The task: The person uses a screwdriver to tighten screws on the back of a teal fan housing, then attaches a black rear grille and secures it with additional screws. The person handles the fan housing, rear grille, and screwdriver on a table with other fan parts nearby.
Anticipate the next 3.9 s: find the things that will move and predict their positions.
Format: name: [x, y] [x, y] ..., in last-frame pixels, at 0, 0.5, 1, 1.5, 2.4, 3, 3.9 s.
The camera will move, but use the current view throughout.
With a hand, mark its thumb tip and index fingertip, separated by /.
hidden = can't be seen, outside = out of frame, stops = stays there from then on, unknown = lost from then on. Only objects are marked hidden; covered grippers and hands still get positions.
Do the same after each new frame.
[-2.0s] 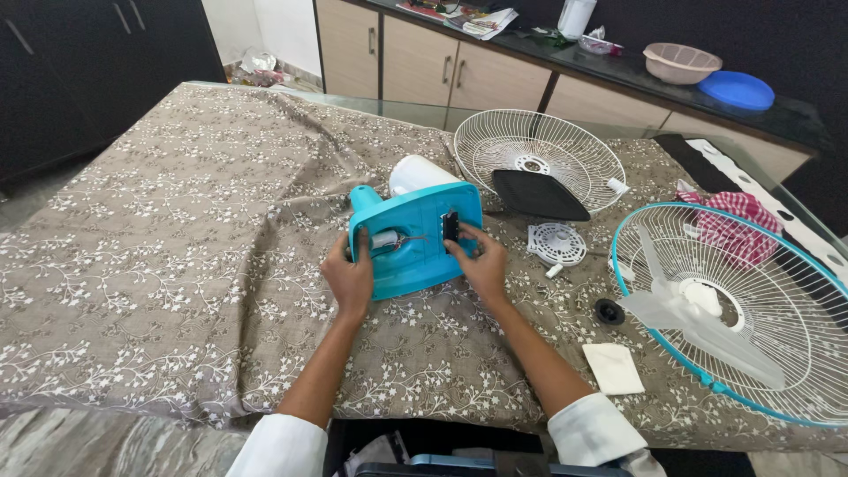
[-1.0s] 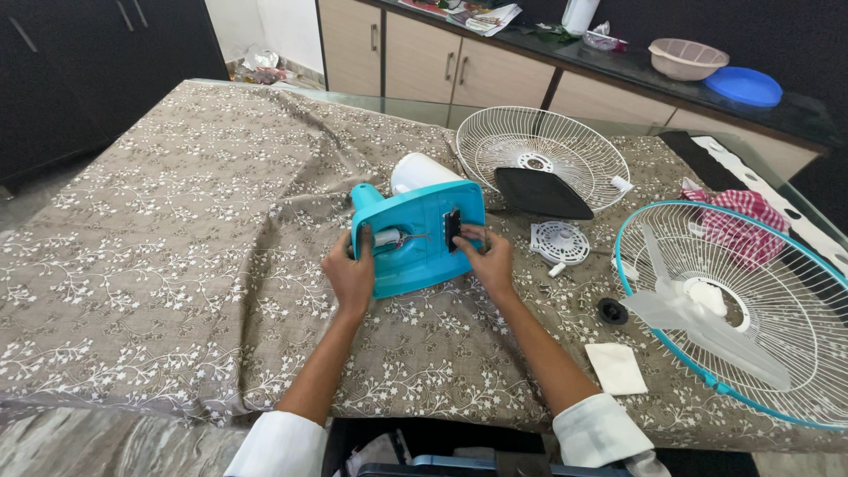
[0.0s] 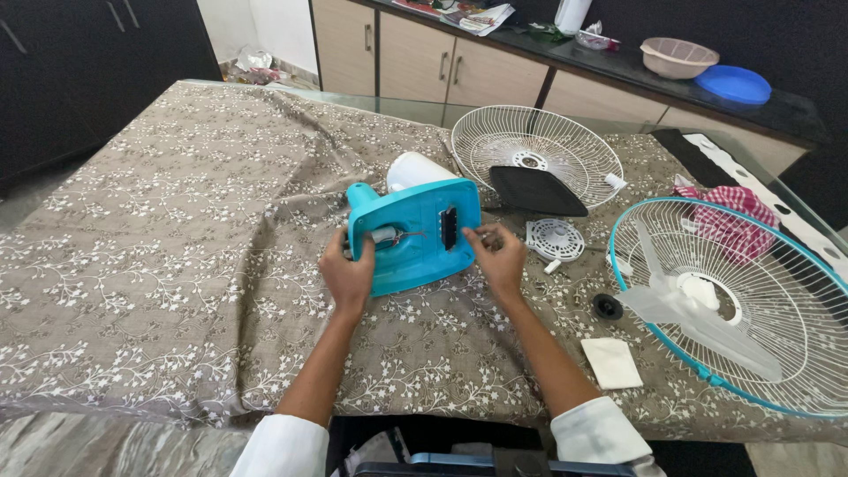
green-handled screwdriver: [488, 237] [556, 261] [556, 269] [557, 265] [557, 271] [533, 243] [510, 228]
left hand: [369, 233]/[360, 228] [373, 237]/[358, 225] [374, 239]/[364, 230] [373, 241]/[361, 229] [373, 243]/[360, 229] [372, 242]/[362, 231] [390, 247]/[353, 221]
right hand: [468, 232]/[476, 234] [554, 278]/[554, 270] [547, 288]/[550, 281] [548, 281]/[552, 275] [552, 288]/[554, 287] [533, 258]/[527, 247] [498, 236]/[500, 226]

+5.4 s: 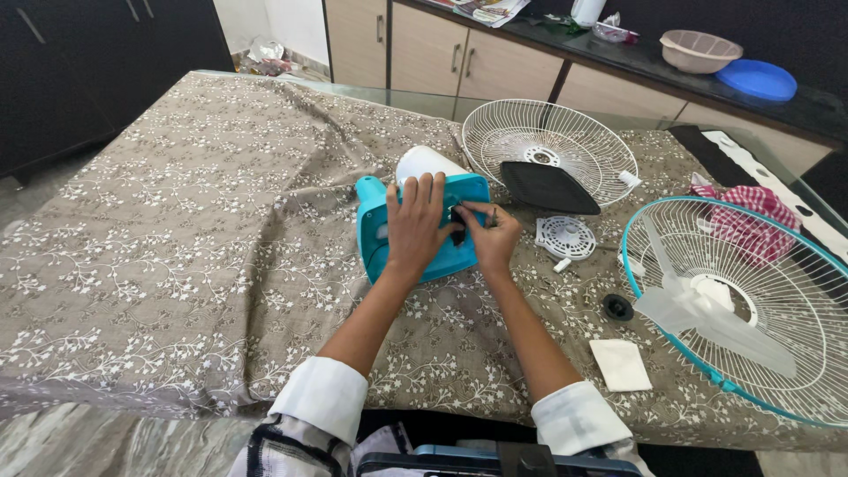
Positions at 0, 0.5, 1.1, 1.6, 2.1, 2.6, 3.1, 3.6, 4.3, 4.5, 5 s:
right hand: [460, 209]/[466, 203] [459, 210]/[464, 200] [463, 211]/[465, 200] [458, 208]/[464, 203] [460, 210]/[484, 202] [483, 227]/[485, 213] [477, 229]/[480, 215] [480, 225]/[485, 214] [477, 213]/[486, 219] [475, 223]/[488, 208] [478, 218]/[482, 208]

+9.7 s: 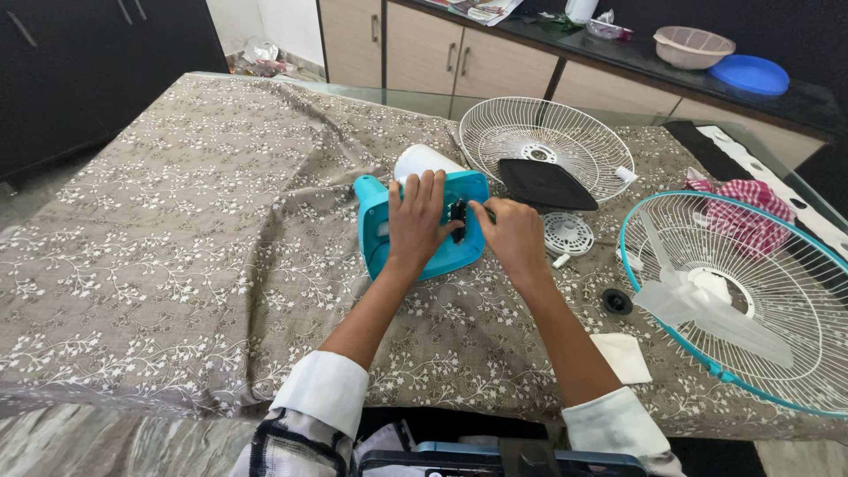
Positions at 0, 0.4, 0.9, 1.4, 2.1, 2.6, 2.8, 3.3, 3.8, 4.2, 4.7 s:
right hand: [471, 205]/[485, 209] [479, 215]/[488, 207] [472, 205]/[486, 215] [480, 218]/[488, 210] [475, 215]/[487, 206] [474, 214]/[480, 208] [472, 208]/[478, 212] [475, 221]/[487, 208] stops

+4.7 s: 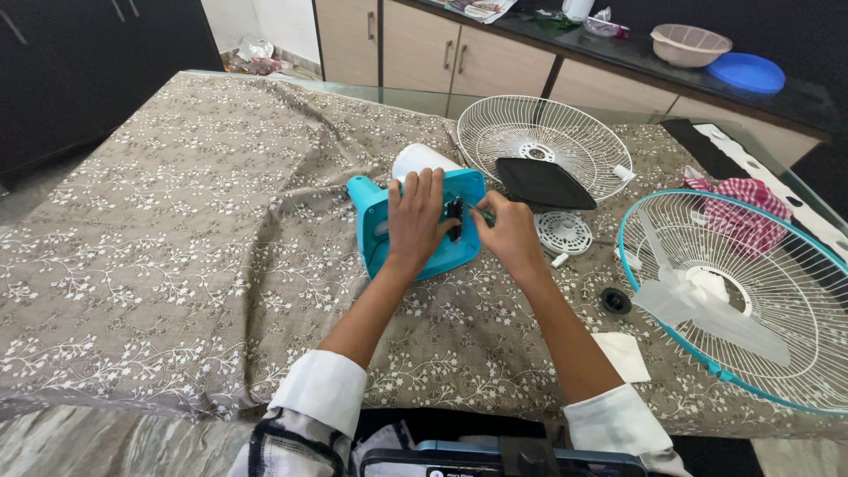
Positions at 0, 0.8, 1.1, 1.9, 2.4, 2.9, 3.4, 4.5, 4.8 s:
green-handled screwdriver: [484, 215] [472, 235] [527, 224] [538, 238] [487, 243] [479, 244] [482, 246] [478, 252] [482, 257]
right hand: [473, 214]/[481, 208] [449, 244]/[466, 222] [514, 221]/[525, 222] [529, 248]/[535, 244] [467, 247]/[466, 238] [461, 250]/[460, 242] [462, 249]/[460, 244] [471, 260]/[473, 242] [486, 268]/[481, 257]

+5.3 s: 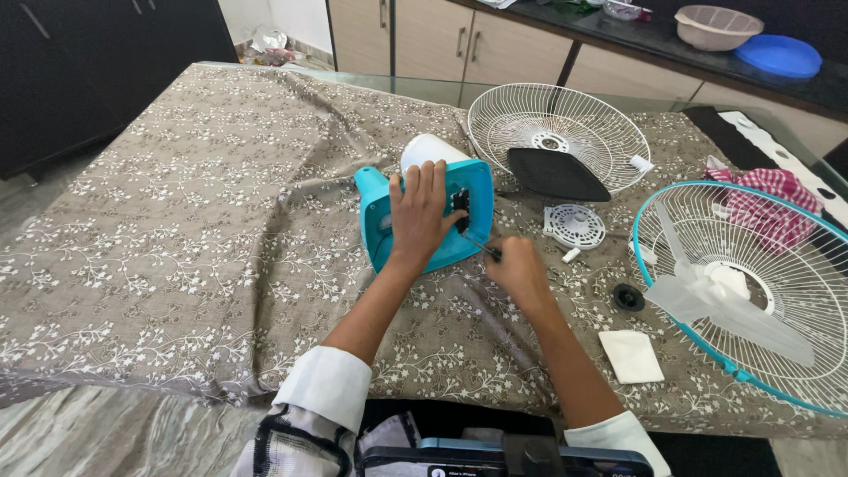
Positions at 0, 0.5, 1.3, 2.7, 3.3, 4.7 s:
right hand: [494, 260]/[487, 248] [492, 257]/[487, 245] [485, 255]/[484, 245] [478, 250]/[485, 242] [478, 245]/[485, 242] [476, 252]/[483, 242]

